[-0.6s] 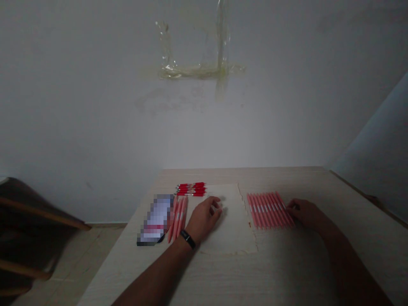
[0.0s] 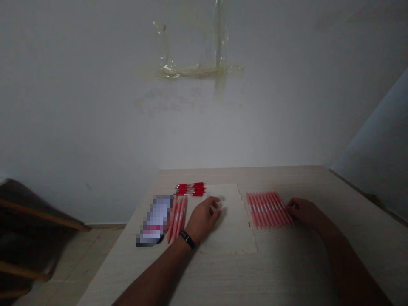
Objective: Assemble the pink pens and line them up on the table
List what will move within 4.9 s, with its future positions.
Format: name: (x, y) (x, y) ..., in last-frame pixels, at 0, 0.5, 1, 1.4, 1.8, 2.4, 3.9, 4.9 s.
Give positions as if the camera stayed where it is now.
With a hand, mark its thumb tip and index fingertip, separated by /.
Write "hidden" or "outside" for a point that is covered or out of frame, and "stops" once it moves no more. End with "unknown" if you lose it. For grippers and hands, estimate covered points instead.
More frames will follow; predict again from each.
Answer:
pink pen barrel with clip: (184, 216) (184, 216) (184, 216) hidden hidden hidden (220, 212) (218, 211)
left hand: (221, 211)/(220, 203) (220, 211)/(220, 203) (214, 210)/(213, 206) (202, 208)/(199, 198) (186, 206)/(184, 199) (200, 200)/(201, 196) (222, 212)/(221, 221) (221, 212)/(219, 213)
right hand: (287, 208)/(289, 212) (288, 207)/(291, 213) (267, 203)/(270, 207) (232, 205)/(235, 207) (230, 212)/(232, 214) (229, 210)/(231, 213) (227, 211)/(230, 215) (228, 210)/(227, 210)

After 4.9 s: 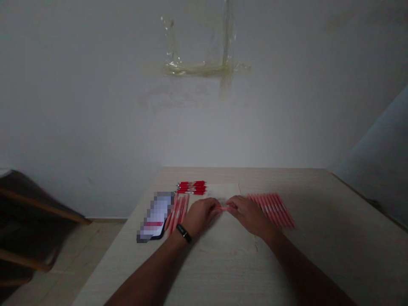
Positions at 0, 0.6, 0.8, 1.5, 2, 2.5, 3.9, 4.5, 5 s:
pink pen barrel with clip: (219, 209) (219, 210) (218, 209) (218, 213) (220, 224) stops
pink pen tip section: hidden hidden (232, 208) (239, 205) (236, 207) (229, 210) (239, 206) (240, 206) (243, 206)
white pen refill: hidden hidden hidden hidden (227, 205) (222, 212) (224, 207) (224, 209) hidden
left hand: (222, 210)/(220, 211) (222, 212)/(222, 210) (220, 211)/(220, 209) (223, 215)/(223, 214) (221, 209)/(222, 207) (220, 216)/(224, 214) (215, 211)/(218, 211) (214, 212)/(218, 212) (214, 219)/(219, 219)
right hand: (229, 209)/(228, 209) (228, 211)/(229, 211) (233, 212)/(228, 208) (242, 209)/(233, 203) (239, 212)/(229, 207) (234, 213)/(226, 212) (238, 208)/(235, 208) (237, 208)/(237, 208) (241, 208)/(240, 208)

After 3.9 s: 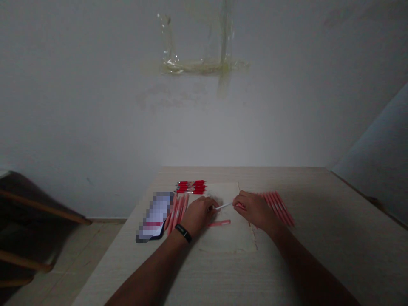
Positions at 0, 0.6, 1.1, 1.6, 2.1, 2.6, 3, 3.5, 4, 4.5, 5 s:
pink pen barrel with clip: (220, 223) (220, 223) (220, 223) (220, 223) (220, 223) (220, 223) (220, 223) (220, 223) (220, 223) (224, 221) (218, 203)
pink pen tip section: (238, 205) (239, 205) (243, 204) (230, 210) (224, 208) (225, 200) (224, 209) (224, 212) (224, 210) stops
white pen refill: (223, 207) (223, 208) hidden hidden hidden hidden (223, 218) stops
left hand: (214, 211)/(218, 210) (213, 211)/(217, 211) (214, 218)/(219, 218) (213, 216)/(218, 217) (216, 215)/(217, 216) (216, 216)/(217, 215) (216, 216)/(216, 215) (215, 215)/(214, 215) (217, 217)/(214, 217) (220, 224)/(218, 223) (222, 208)/(217, 208)
right hand: (237, 207)/(235, 207) (237, 207)/(236, 207) (240, 207)/(240, 207) (228, 212)/(228, 214) (229, 209)/(220, 202) (232, 204)/(224, 197) (230, 208)/(221, 203) (230, 213)/(220, 208) (231, 212)/(222, 206) (231, 208)/(225, 205) (229, 205)/(228, 207)

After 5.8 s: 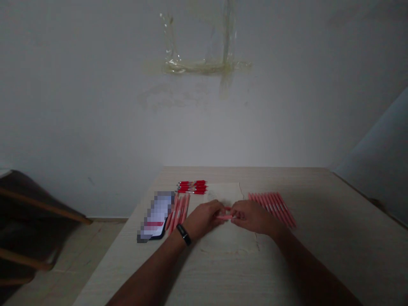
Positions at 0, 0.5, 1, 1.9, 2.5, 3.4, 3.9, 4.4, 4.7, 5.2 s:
pink pen barrel with clip: (224, 217) (227, 224) (223, 214) (223, 215) (226, 222) (231, 224) (227, 227) stops
left hand: (225, 221)/(226, 217) (224, 226)/(225, 223) (223, 219)/(226, 213) (225, 219)/(223, 216) (224, 225)/(226, 223) (231, 227)/(230, 226) (225, 217)/(224, 217) (217, 214)/(216, 214) (215, 215)/(214, 215) (213, 212)/(213, 213)
right hand: (234, 221)/(234, 219) (234, 227)/(234, 226) (234, 213)/(233, 213) (240, 209)/(240, 212) (235, 226)/(235, 223) (242, 209)/(240, 210) (232, 217)/(231, 216) (233, 212)/(232, 212) stops

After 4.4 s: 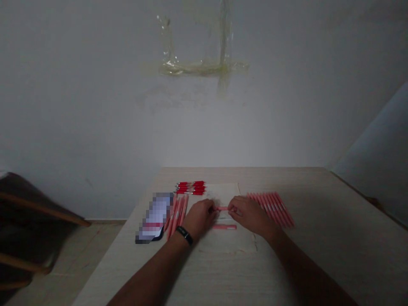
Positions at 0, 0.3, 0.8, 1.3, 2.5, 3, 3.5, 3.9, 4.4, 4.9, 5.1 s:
pink pen barrel with clip: (225, 227) (225, 227) (225, 227) (225, 227) (225, 227) (225, 227) (225, 227) (225, 227) (225, 227) (225, 213) (223, 210)
left hand: (215, 214)/(215, 214) (214, 215)/(212, 216) (212, 212)/(212, 213) (202, 197)/(201, 199) (205, 200)/(204, 201) (212, 213)/(212, 213) (221, 212)/(221, 213) (223, 214)/(222, 215) (225, 222)/(224, 216) (225, 219)/(229, 213) (221, 214)/(224, 211)
right hand: (232, 212)/(230, 212) (232, 212)/(231, 213) (234, 210)/(233, 211) (247, 199)/(247, 201) (244, 201)/(244, 203) (238, 214)/(238, 214) (231, 212)/(229, 213) (228, 215)/(226, 215) (234, 205)/(232, 207) stops

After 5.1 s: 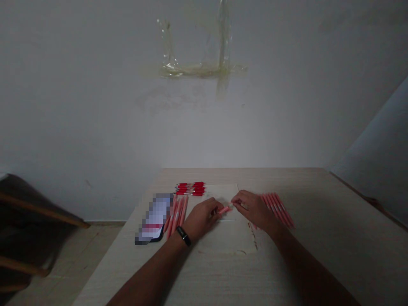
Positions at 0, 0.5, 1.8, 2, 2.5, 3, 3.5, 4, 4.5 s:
pink pen barrel with clip: (222, 211) (224, 210) (223, 228) stops
white pen refill: hidden hidden (224, 220) (224, 221) (216, 203) (219, 207) (221, 209) (221, 210) (220, 206)
left hand: (221, 216)/(223, 212) (222, 214)/(223, 213) (215, 220)/(217, 220) (214, 220)/(217, 221) (209, 207)/(212, 208) (207, 212)/(210, 212) stops
right hand: (234, 203)/(233, 206) (231, 207)/(229, 209) (232, 210)/(231, 212) (232, 210)/(231, 212) (229, 211)/(229, 212) (226, 218)/(226, 219) (234, 206)/(234, 209) (231, 211)/(230, 210) (229, 210)/(228, 209)

